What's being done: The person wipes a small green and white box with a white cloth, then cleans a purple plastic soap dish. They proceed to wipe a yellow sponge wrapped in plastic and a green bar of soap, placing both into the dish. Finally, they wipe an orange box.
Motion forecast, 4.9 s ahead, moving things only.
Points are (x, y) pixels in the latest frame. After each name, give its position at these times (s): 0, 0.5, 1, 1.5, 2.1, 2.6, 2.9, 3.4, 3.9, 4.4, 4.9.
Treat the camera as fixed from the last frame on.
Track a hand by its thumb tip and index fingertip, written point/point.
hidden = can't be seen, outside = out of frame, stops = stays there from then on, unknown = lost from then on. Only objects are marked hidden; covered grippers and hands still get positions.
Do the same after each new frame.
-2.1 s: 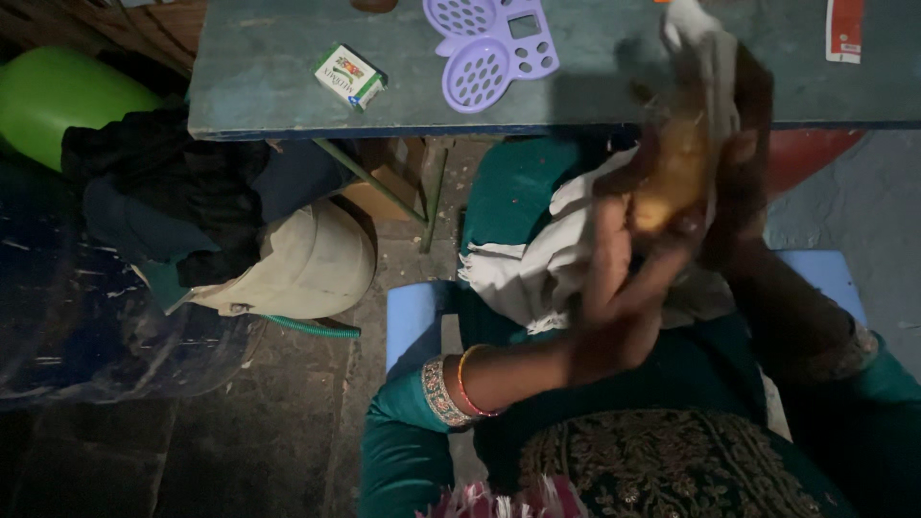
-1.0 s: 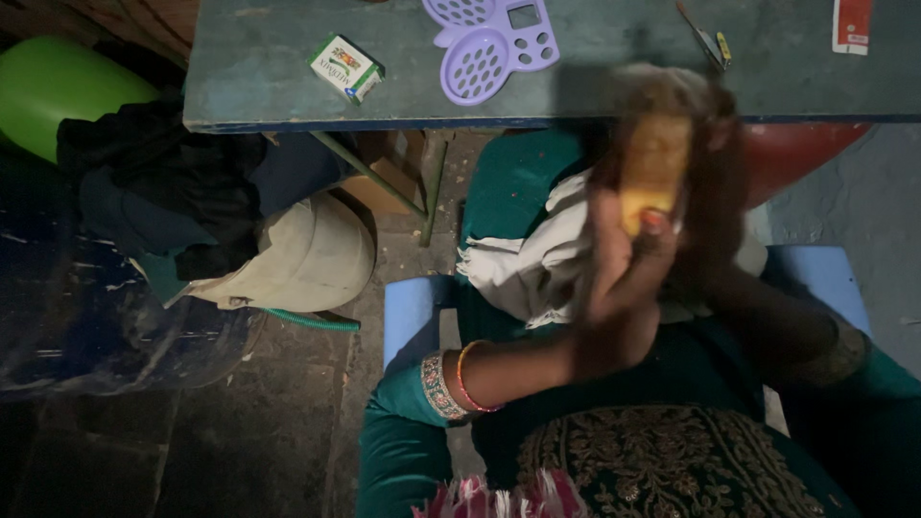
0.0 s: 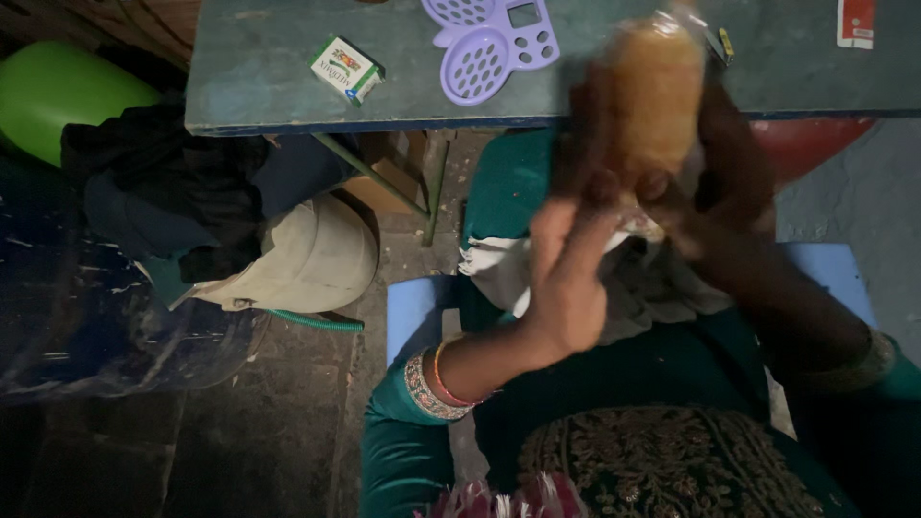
yellow oval soap in clear plastic wrapper: (656, 104) (690, 125) (580, 143) (552, 121) (555, 130) (562, 139) (562, 125) (662, 217) (739, 212) (639, 192) (589, 153)
white cloth: (640, 281) (646, 287) (648, 273) (663, 236) (621, 270) (616, 286) (612, 288) (556, 248) (546, 256) (729, 258) (611, 288)
left hand: (606, 192)/(601, 108) (651, 207)/(594, 92) (531, 147)/(562, 98) (508, 148)/(520, 82) (570, 177)/(525, 112) (612, 204)/(572, 104) (601, 193)/(563, 97) (717, 264)/(657, 162) (729, 290)/(695, 215) (668, 254)/(615, 162) (574, 148)/(555, 77)
right hand: (641, 185)/(661, 87) (702, 206)/(697, 147) (652, 175)/(636, 165) (734, 171)/(744, 114) (581, 208)/(602, 97) (580, 202)/(592, 146) (573, 210)/(573, 169) (674, 203)/(639, 144) (703, 223)/(670, 134) (669, 214)/(629, 165) (577, 232)/(576, 197)

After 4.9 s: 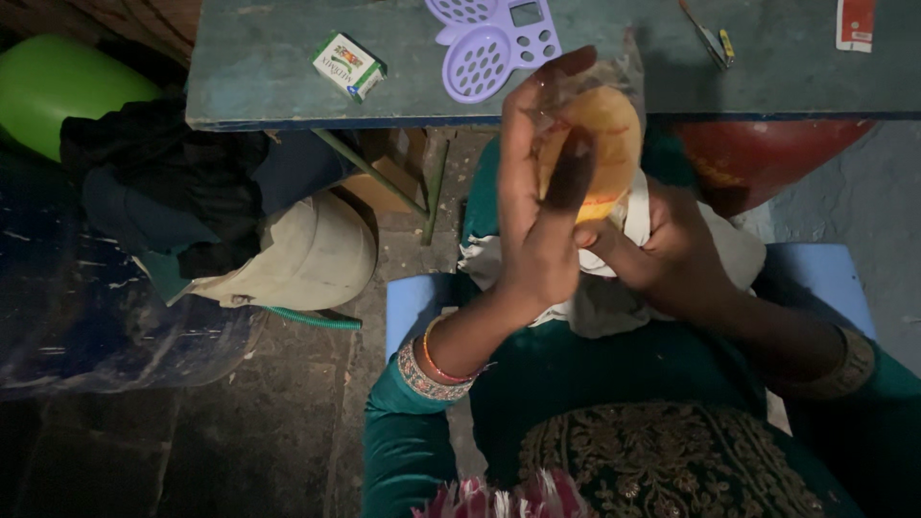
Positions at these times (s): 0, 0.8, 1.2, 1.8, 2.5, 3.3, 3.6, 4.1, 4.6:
yellow oval soap in clear plastic wrapper: (593, 152) (552, 124) (601, 136) (596, 170) (566, 147) (573, 121) (597, 121) (647, 122) hidden
white cloth: (612, 288) (632, 252) (609, 295) (681, 243) (688, 199) (609, 217) (622, 217) (551, 242) (596, 226)
left hand: (578, 147)/(560, 78) (509, 98)/(528, 57) (548, 149)/(564, 96) (539, 155)/(574, 96) (509, 122)/(536, 75) (541, 175)/(542, 96) (587, 195)/(566, 111) (667, 224)/(624, 119) (701, 243)/(685, 167)
right hand: (578, 232)/(577, 198) (650, 204)/(644, 189) (552, 217)/(545, 161) (765, 136)/(787, 79) (775, 151)/(755, 123) (630, 275)/(601, 224) (599, 246)/(594, 132) (623, 177)/(680, 66) (702, 98)/(704, 76)

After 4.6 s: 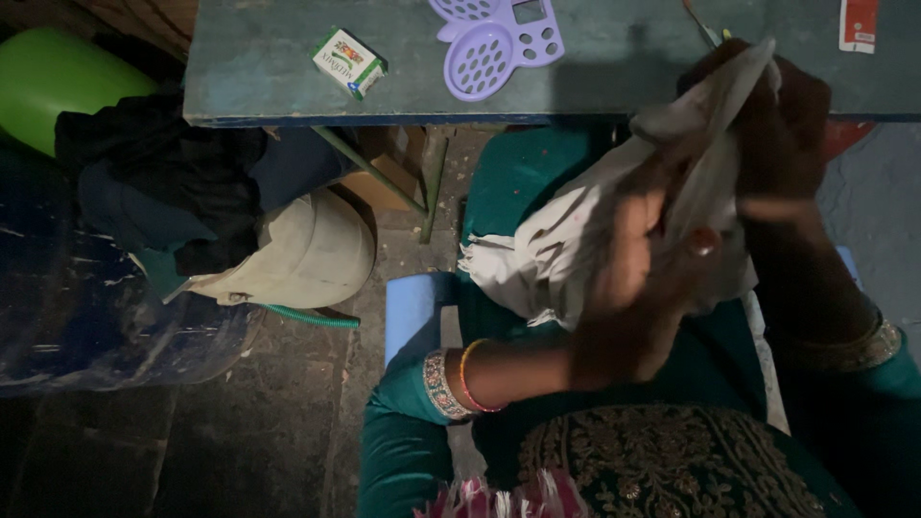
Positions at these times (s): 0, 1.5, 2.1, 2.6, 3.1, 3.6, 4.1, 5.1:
yellow oval soap in clear plastic wrapper: hidden (704, 157) (639, 95) (644, 64) hidden (600, 90) (628, 89) (592, 74)
white cloth: (597, 223) (561, 245) (641, 258) (641, 248) (651, 250) (650, 237) (637, 257) (609, 259)
left hand: (704, 238)/(688, 162) (699, 228)/(666, 150) (606, 180)/(533, 87) (574, 153)/(508, 69) (543, 133)/(474, 48) (534, 114)/(506, 48) (615, 163)/(586, 91) (544, 93)/(521, 25)
right hand: (704, 94)/(706, 72) (707, 98)/(730, 68) (627, 207)/(675, 82) (640, 173)/(651, 160) (679, 169)/(688, 139) (701, 167)/(717, 146) (647, 186)/(653, 100) (603, 207)/(594, 181)

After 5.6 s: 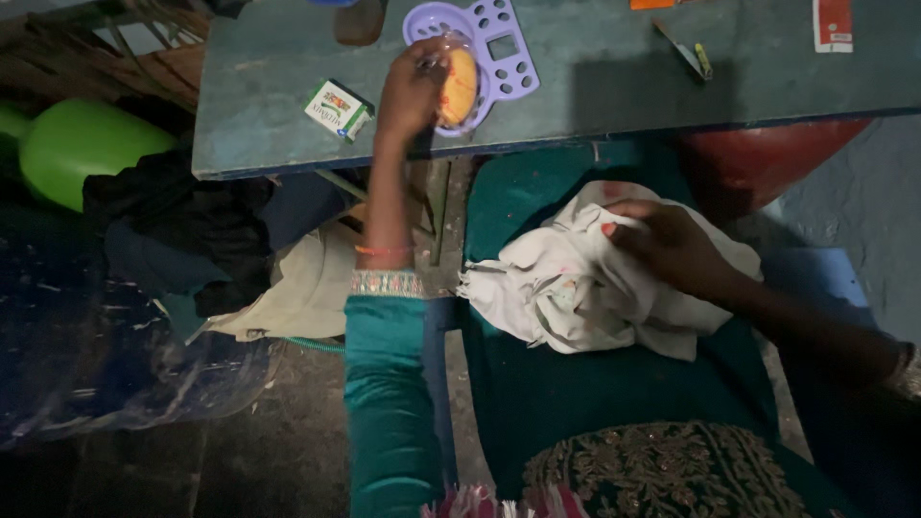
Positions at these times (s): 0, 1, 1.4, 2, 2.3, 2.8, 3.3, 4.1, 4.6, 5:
yellow oval soap in clear plastic wrapper: (455, 86) (476, 87) (446, 100) stops
white cloth: (604, 273) (602, 271) (602, 272) (600, 274) (587, 289) stops
small green and white box: (338, 111) (338, 111) (338, 111) (338, 111) (348, 111) (417, 119) (509, 126) (548, 183) (559, 180) (562, 185)
left hand: (445, 61)/(444, 41) (487, 83)/(469, 50) (464, 67)/(460, 28) (382, 77)/(324, 45) (393, 127)/(336, 72) (495, 139)/(417, 36) (585, 170)/(470, 64) (575, 186)/(565, 107) (567, 177)/(567, 103) (559, 185)/(574, 111)
right hand: (609, 230)/(599, 221) (609, 231)/(597, 226) (605, 233)/(598, 225) (604, 243)/(595, 216) (623, 206)/(618, 200) (586, 143)/(573, 121) (584, 165)/(600, 67) (573, 196)/(573, 143) (581, 204)/(590, 156) (573, 202)/(587, 153)

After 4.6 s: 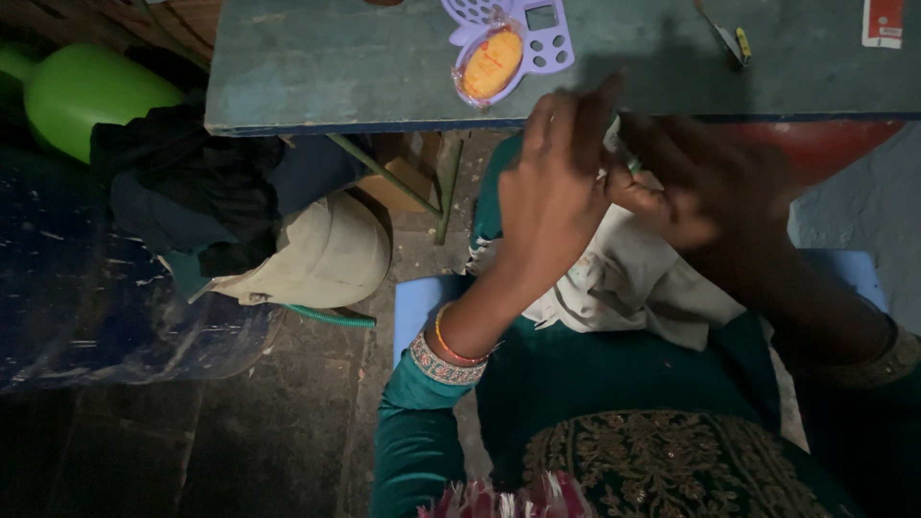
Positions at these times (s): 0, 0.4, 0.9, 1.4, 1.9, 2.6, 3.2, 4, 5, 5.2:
small green and white box: (619, 147) (615, 156) (619, 166) (629, 160) (603, 152) (600, 146) (602, 152) (553, 125) (423, 84) (420, 84)
green bar of soap: hidden hidden hidden hidden hidden hidden hidden (646, 97) (748, 17) (740, 20)
left hand: (602, 158)/(613, 78) (591, 167)/(616, 89) (626, 181)/(619, 70) (651, 196)/(633, 102) (617, 185)/(622, 70) (610, 151)/(628, 77) (599, 172)/(645, 96) (570, 157)/(578, 45) (432, 106)/(380, 27) (442, 112)/(383, 34)
right hand: (616, 186)/(629, 137) (605, 185)/(623, 136) (627, 179)/(632, 141) (741, 122)/(721, 102) (626, 187)/(632, 143) (632, 166)/(642, 134) (637, 181)/(645, 141) (729, 116)/(722, 74) (784, 104)/(796, 28) (765, 121)/(773, 44)

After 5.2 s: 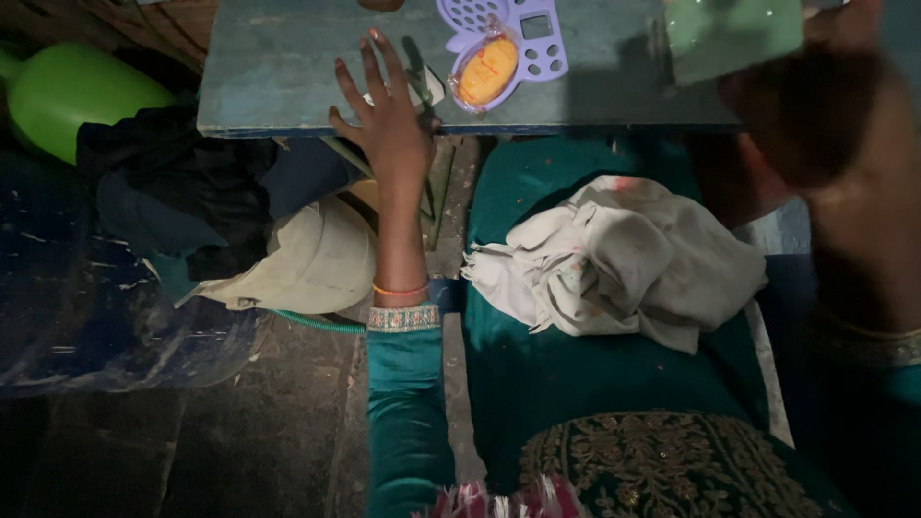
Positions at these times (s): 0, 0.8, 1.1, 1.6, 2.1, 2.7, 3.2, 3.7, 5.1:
white cloth: (616, 262) (616, 262) (614, 270) (661, 203) (633, 173) (662, 194) (709, 218) (705, 260) (691, 296)
small green and white box: (414, 91) (400, 104) stops
green bar of soap: (731, 35) (532, 66) (496, 90) (523, 111) (555, 130) (573, 138) (526, 148) (678, 144) (680, 248)
left hand: (436, 118)/(378, 40) (535, 93)/(510, 48) (471, 74)/(497, 45) (459, 92)/(515, 40) (524, 149)/(536, 117) (533, 137)/(585, 111) (447, 140)/(523, 74) (657, 193)/(640, 91) (660, 294)/(662, 213)
right hand: (755, 133)/(763, 59) (610, 187)/(623, 149) (617, 240)/(609, 221) (720, 132)/(736, 107) (592, 220)/(581, 181) (599, 245)/(616, 213) (681, 133)/(673, 117) (700, 107)/(675, 132) (699, 202)/(686, 182)

